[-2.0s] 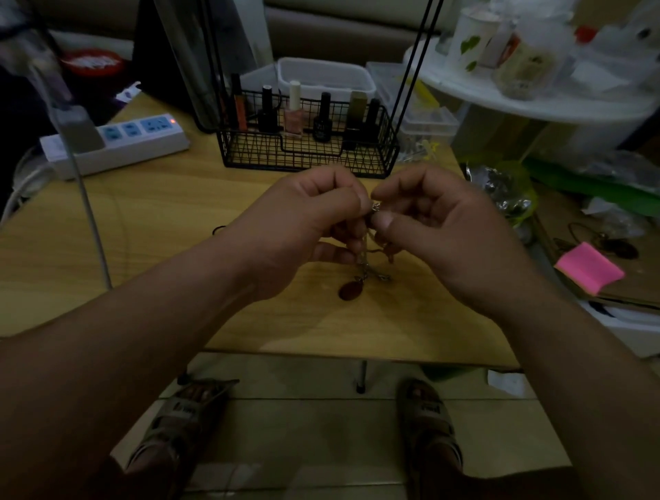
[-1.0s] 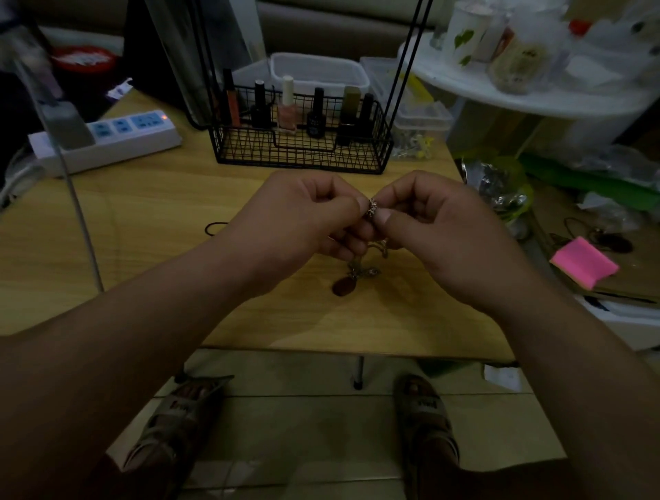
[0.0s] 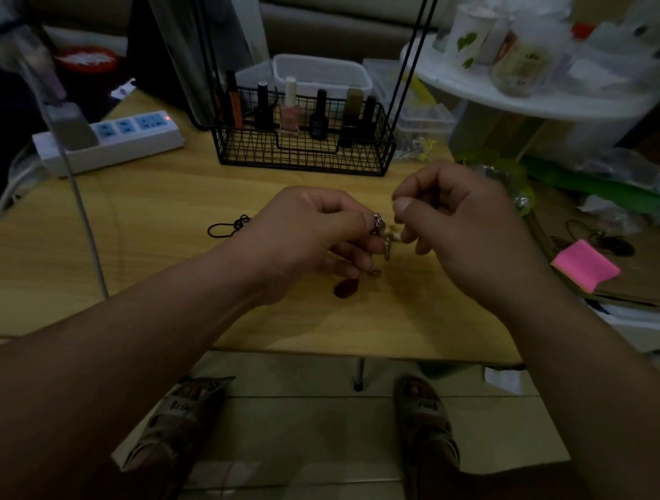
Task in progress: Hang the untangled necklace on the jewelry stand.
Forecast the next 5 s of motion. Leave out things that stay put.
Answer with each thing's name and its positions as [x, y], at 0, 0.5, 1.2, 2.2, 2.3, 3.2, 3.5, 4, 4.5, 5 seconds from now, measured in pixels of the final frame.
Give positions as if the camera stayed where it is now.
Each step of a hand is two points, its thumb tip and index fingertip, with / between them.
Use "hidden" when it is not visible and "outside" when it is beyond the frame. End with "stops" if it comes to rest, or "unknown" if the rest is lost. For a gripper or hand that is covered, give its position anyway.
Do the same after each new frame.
silver chain necklace with dark red oval pendant: [375, 239] [369, 244] [370, 244] [372, 244] [369, 244] [372, 245] [370, 248] [365, 248] [368, 245] [362, 244]
left hand: [368, 225]/[374, 234] [364, 217]/[376, 219] [364, 214]/[366, 221] [362, 219]/[366, 230] [362, 223]/[365, 231] [361, 225]/[361, 229] [362, 223]/[361, 222] [366, 233]/[364, 220] [361, 218]/[360, 216] [361, 230]/[362, 210]
right hand: [399, 202]/[397, 200] [383, 214]/[382, 222] [387, 215]/[386, 220] [385, 217]/[387, 220] [384, 217]/[385, 221] [385, 216]/[383, 226] [382, 224]/[379, 225] [377, 226]/[380, 227] [386, 219]/[398, 219] [374, 235]/[372, 220]

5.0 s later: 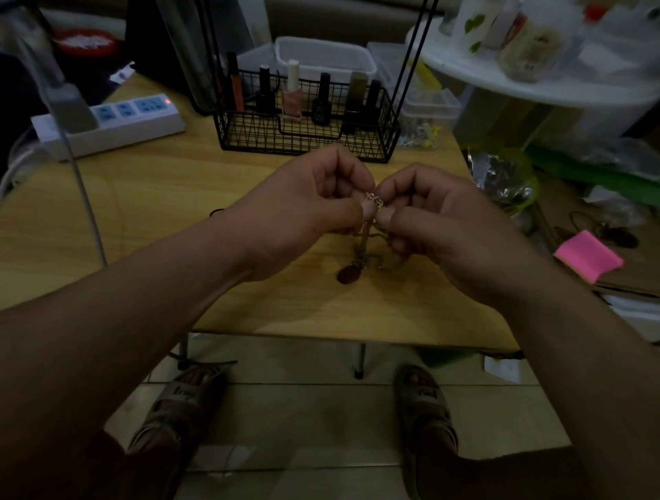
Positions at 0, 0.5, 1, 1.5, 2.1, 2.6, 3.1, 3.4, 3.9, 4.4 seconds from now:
silver chain necklace with dark red oval pendant: [366, 229] [363, 238] [365, 239] [364, 232] [365, 232] [362, 226] [354, 221] [356, 236] [369, 238] [369, 237]
left hand: [365, 214]/[366, 194] [352, 221]/[371, 195] [367, 216]/[367, 216] [359, 205]/[352, 205] [361, 211]/[367, 208] [357, 198]/[364, 209] [346, 191]/[346, 179] [369, 200]/[374, 185] [380, 225]/[387, 202] [372, 212]/[375, 219]
right hand: [378, 219]/[376, 204] [380, 218]/[377, 217] [380, 218]/[384, 201] [384, 220]/[375, 209] [376, 209]/[380, 208] [380, 222]/[385, 210] [372, 227]/[375, 214] [374, 206]/[372, 214] [390, 212]/[387, 218] [386, 222]/[388, 223]

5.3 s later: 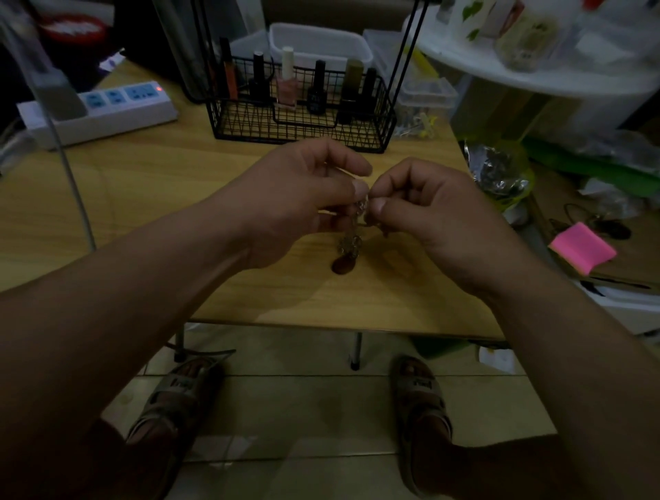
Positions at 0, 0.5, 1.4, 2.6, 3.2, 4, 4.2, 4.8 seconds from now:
silver chain necklace with dark red oval pendant: [356, 225] [355, 217] [364, 216] [361, 212] [365, 217] stops
left hand: [360, 192]/[364, 177] [352, 181]/[369, 157] [362, 199]/[364, 201] [357, 204]/[351, 200] [360, 216]/[358, 208] [369, 207]/[364, 215] [358, 199]/[358, 205] [350, 214]/[367, 219]
right hand: [374, 209]/[374, 200] [365, 207]/[369, 199] [385, 213]/[385, 211] [394, 187]/[398, 183] [400, 187]/[400, 179] [404, 196]/[390, 178] [416, 195]/[401, 178] [395, 189]/[393, 170]

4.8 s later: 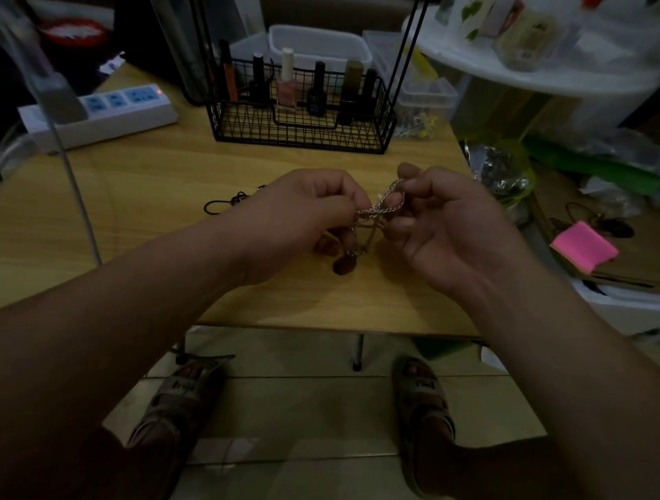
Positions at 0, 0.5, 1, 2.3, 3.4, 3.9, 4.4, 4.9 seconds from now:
silver chain necklace with dark red oval pendant: [369, 219] [358, 224] [364, 230] [342, 212] [392, 203] [386, 209] [403, 230] [367, 225]
left hand: [351, 215]/[368, 220] [354, 210]/[359, 217] [379, 204]/[361, 228] [352, 175]/[360, 196] [368, 209]/[370, 232] [360, 186]/[362, 201] [387, 240]/[389, 247] [380, 209]/[376, 214]
right hand: [396, 189]/[393, 170] [400, 195]/[381, 163] [399, 184]/[387, 162] [370, 213]/[361, 200] [538, 97]/[513, 104] [469, 130]/[465, 84] [454, 139]/[451, 97] [394, 207]/[395, 211]

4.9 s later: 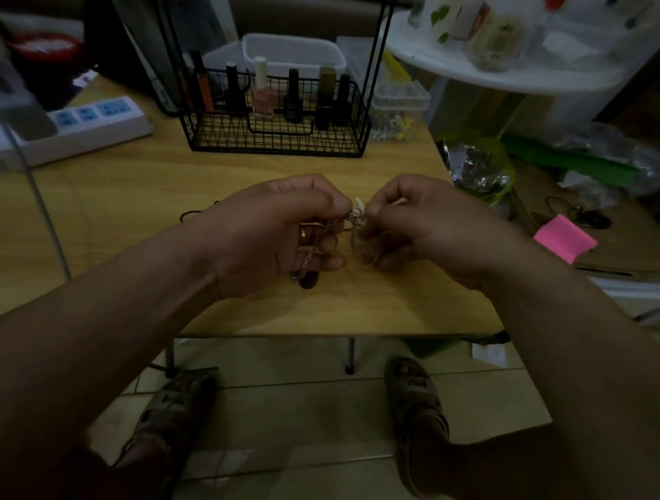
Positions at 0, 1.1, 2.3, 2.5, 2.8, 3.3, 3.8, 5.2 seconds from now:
left hand: [350, 213]/[346, 218] [346, 218]/[346, 226] [325, 203]/[329, 208] [323, 202]/[325, 207] [328, 208]/[315, 208] [336, 208]/[334, 193] [326, 203]/[341, 186] [336, 238]/[340, 244]
right hand: [368, 210]/[369, 214] [362, 209]/[353, 217] [343, 224]/[344, 203] [336, 209]/[340, 205] [355, 200]/[351, 204] [338, 236]/[343, 202] [350, 220]/[354, 215] [345, 226]/[336, 218]

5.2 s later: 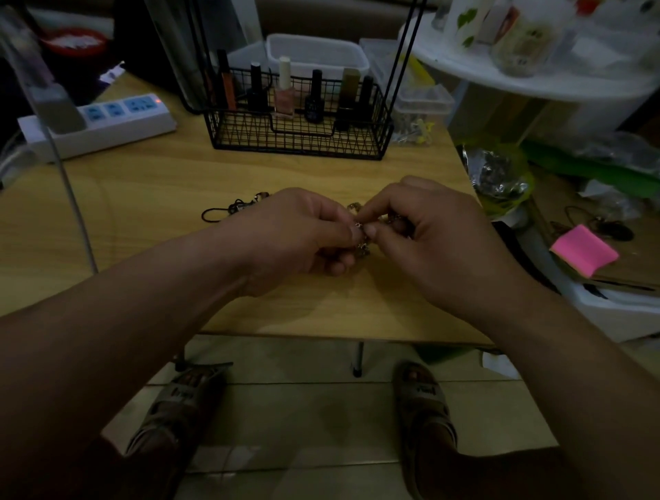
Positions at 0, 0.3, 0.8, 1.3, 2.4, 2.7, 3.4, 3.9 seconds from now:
silver chain necklace with dark red oval pendant: [362, 235] [359, 231] [363, 228] [359, 224] [356, 224] [356, 223] [366, 224] [384, 217]
left hand: [357, 241]/[362, 248] [353, 237]/[359, 241] [352, 221]/[359, 226] [353, 213]/[356, 220] [356, 212]/[353, 212] [350, 214]/[345, 214] [351, 237]/[360, 230] [362, 244]/[374, 246]
right hand: [368, 229]/[359, 221] [363, 217]/[358, 216] [377, 213]/[380, 211] [363, 217]/[361, 228] [352, 239]/[347, 241] [375, 214]/[367, 229] [385, 191]/[423, 208] [429, 149]/[462, 173]

